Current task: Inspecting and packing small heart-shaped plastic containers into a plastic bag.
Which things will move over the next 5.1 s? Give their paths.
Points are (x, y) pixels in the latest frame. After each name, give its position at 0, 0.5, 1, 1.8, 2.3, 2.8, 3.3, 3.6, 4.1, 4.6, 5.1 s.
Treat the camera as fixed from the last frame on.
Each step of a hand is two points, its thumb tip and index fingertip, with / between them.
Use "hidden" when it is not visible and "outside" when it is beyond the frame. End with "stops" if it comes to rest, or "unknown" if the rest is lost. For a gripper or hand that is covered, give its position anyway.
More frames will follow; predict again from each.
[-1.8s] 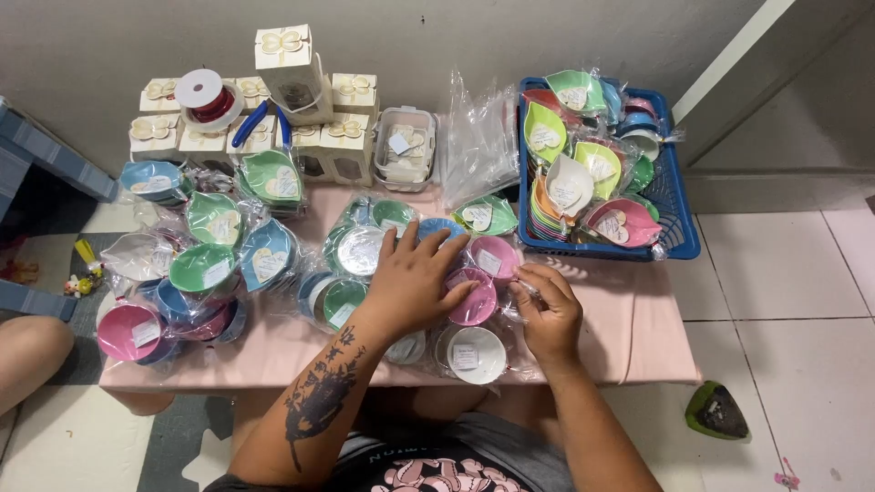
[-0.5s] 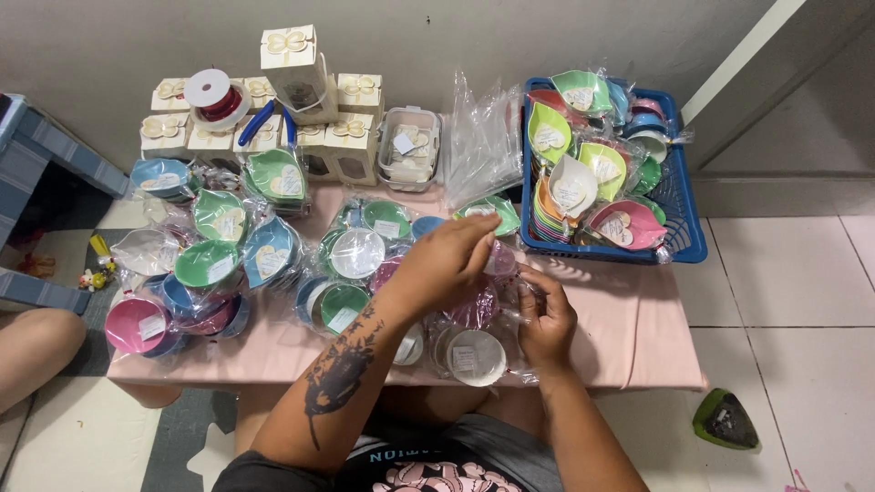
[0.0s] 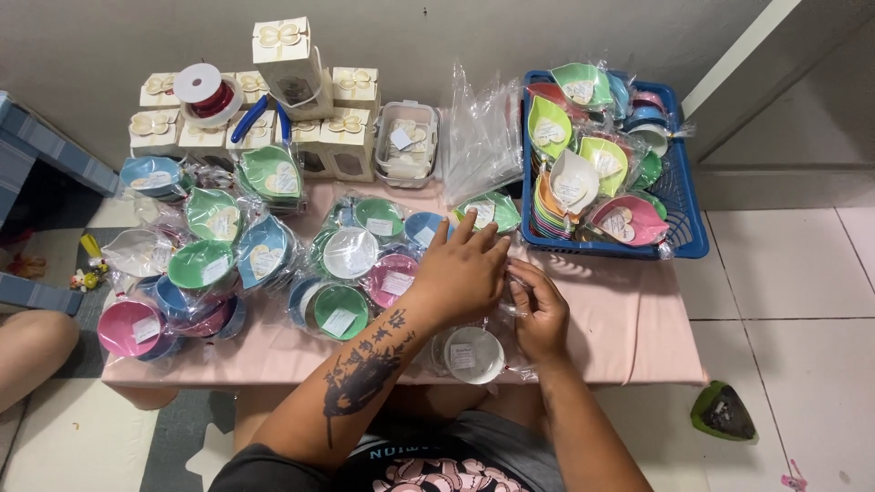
left hand: (502, 270)/(505, 243) (501, 269)/(509, 237) (506, 274)/(510, 233) (461, 345)/(468, 281) (476, 365)/(466, 294) (466, 372)/(463, 307) (467, 368)/(461, 304) (460, 366)/(460, 304) (472, 359)/(464, 304) (449, 406)/(435, 405) (466, 404)/(464, 399)
right hand: (513, 281)/(507, 269) (500, 369)/(513, 323) (494, 378)/(506, 350) (502, 355)/(503, 343) (476, 360)/(484, 343) (505, 345)/(500, 346) (499, 342)/(492, 339) (499, 345)/(493, 334) (484, 354)/(475, 344) (489, 349)/(490, 348) (498, 342)/(497, 342)

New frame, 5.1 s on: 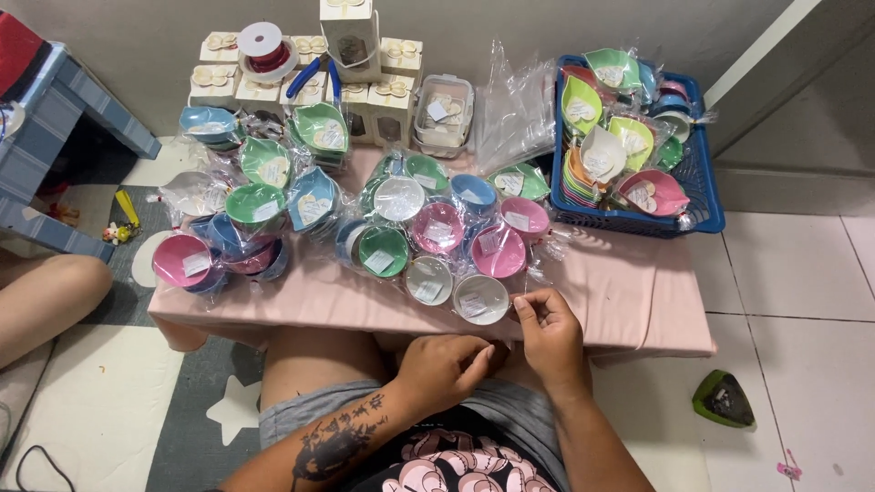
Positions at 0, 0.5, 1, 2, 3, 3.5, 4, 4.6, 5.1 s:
small wrapped green round bowl: (670, 150) (670, 150) (670, 150) (670, 150) (732, 164) (573, 282) (561, 296) (545, 315) (590, 273)
left hand: (492, 352)/(489, 349) (526, 265)/(515, 211) (541, 238)/(534, 196) (534, 241)/(534, 196) (537, 238)/(533, 200) (512, 262)/(515, 246) (500, 318)/(488, 318) (499, 320)/(486, 319) (500, 310)/(518, 270)
right hand: (523, 299)/(522, 300) (519, 301)/(518, 307) (516, 306)/(518, 311) (697, 157)/(698, 142) (742, 183)/(781, 136) (582, 294)/(594, 247) (569, 300)/(580, 271) (550, 315)/(552, 296) (598, 269)/(638, 263)

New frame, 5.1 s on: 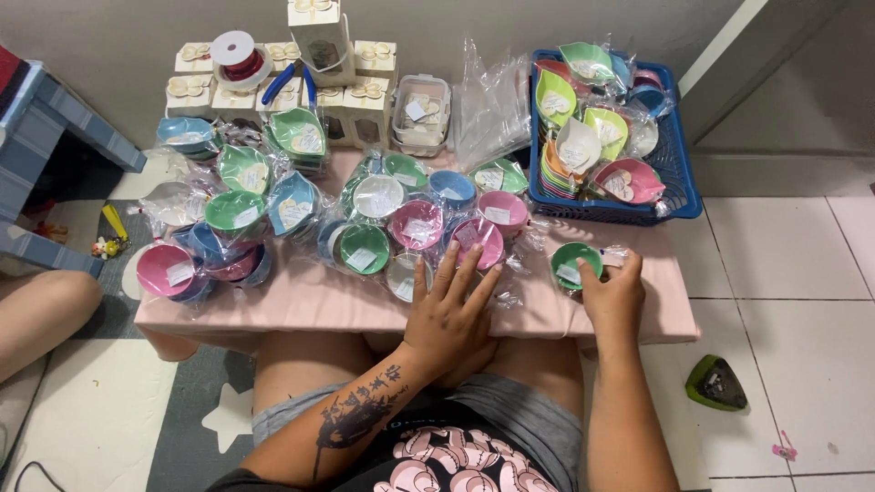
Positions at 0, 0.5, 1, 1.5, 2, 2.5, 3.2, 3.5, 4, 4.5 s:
clear plastic bag of small round bowls: (421, 234) (422, 234) (421, 236) (461, 261) (451, 261) (452, 258) (426, 260) stops
small wrapped green round bowl: (576, 265) (593, 250) stops
left hand: (484, 305)/(498, 265) (490, 331)/(500, 277) (387, 291)/(371, 248) (367, 283)/(356, 245) (389, 242)/(361, 215) (389, 256)/(358, 202) (501, 302)/(499, 239) (489, 281)/(488, 226) (485, 358)/(513, 289) (508, 248)/(503, 197)
right hand: (582, 261)/(621, 253) (565, 266)/(588, 243) (495, 271)/(499, 258) (560, 271)/(548, 263) (534, 267)/(530, 261) (548, 255)/(536, 257) (506, 301)/(495, 287) (535, 283)/(525, 268) (570, 315)/(570, 289) (533, 239)/(533, 233)

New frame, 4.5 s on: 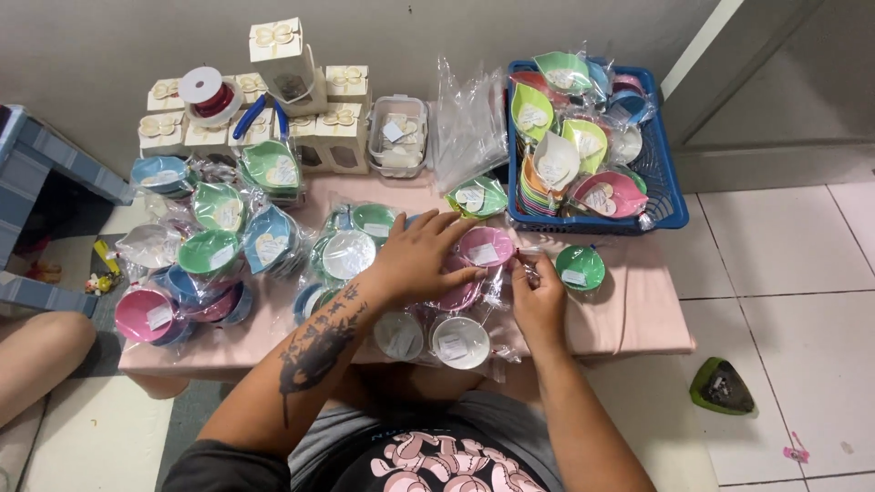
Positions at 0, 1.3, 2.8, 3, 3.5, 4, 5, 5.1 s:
clear plastic bag of small round bowls: (407, 284) (398, 281) (450, 263) (436, 263) (430, 261) (409, 262) stops
left hand: (485, 274)/(480, 220) (486, 238)/(476, 220) (426, 241)/(412, 176) (417, 241)/(413, 173) (389, 261)/(373, 246) (375, 244)/(361, 240) (351, 216)/(350, 188) (378, 205)/(368, 167)
right hand: (515, 258)/(515, 252) (458, 365)/(496, 327) (486, 263)/(529, 205) (424, 279)/(437, 211) (434, 270)/(422, 203) (403, 259)/(388, 222) (380, 265)/(382, 232) (384, 266)/(388, 232)

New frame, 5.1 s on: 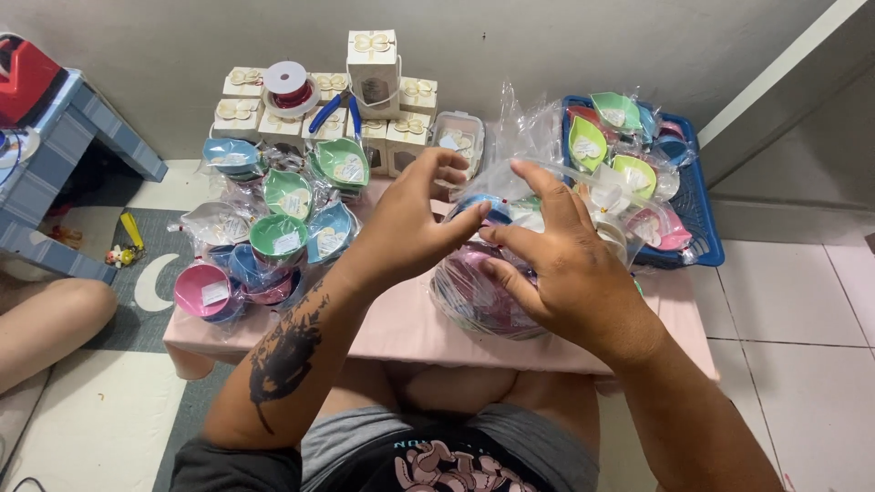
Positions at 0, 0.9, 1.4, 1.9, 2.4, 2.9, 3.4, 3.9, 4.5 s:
clear plastic bag of small round bowls: (506, 267) (505, 263) (503, 264) (502, 267) (515, 262) (516, 265) (514, 263) (515, 264) (524, 260)
left hand: (486, 208)/(467, 173) (463, 165)/(460, 178) (443, 172)/(444, 178) (457, 182)/(470, 165) (495, 301)/(449, 192) (493, 291)/(466, 195) (495, 275)/(471, 198) (494, 254)/(484, 205) (495, 243)/(482, 207)
right hand: (484, 265)/(487, 234) (485, 265)/(462, 242) (495, 264)/(461, 239) (488, 263)/(461, 234) (490, 253)/(466, 230) (498, 263)/(482, 244) (491, 258)/(488, 256) (495, 243)/(484, 235) (526, 253)/(523, 182)

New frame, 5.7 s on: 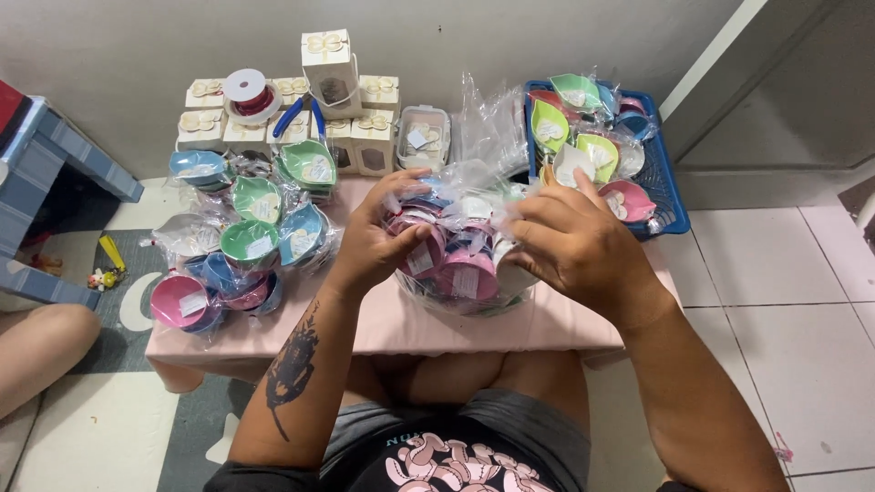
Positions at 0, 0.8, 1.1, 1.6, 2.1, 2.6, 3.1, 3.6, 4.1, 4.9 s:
clear plastic bag of small round bowls: (463, 249) (461, 269) (457, 286) (451, 284) (449, 281) stops
left hand: (431, 227)/(431, 189) (527, 205)/(512, 192) (537, 248)/(515, 247) (537, 255)/(521, 249) (541, 223)/(531, 227) (466, 287)/(454, 248) (454, 287)/(456, 249) (439, 284)/(424, 237) (492, 286)/(494, 248) (521, 292)/(519, 242)
right hand: (507, 259)/(509, 231) (547, 256)/(536, 261) (544, 308)/(534, 304) (503, 310)/(516, 270) (468, 301)/(469, 261) (476, 297)/(468, 258) (475, 296)/(467, 258) (473, 289)/(468, 251) (526, 287)/(502, 258) (543, 268)/(532, 248)

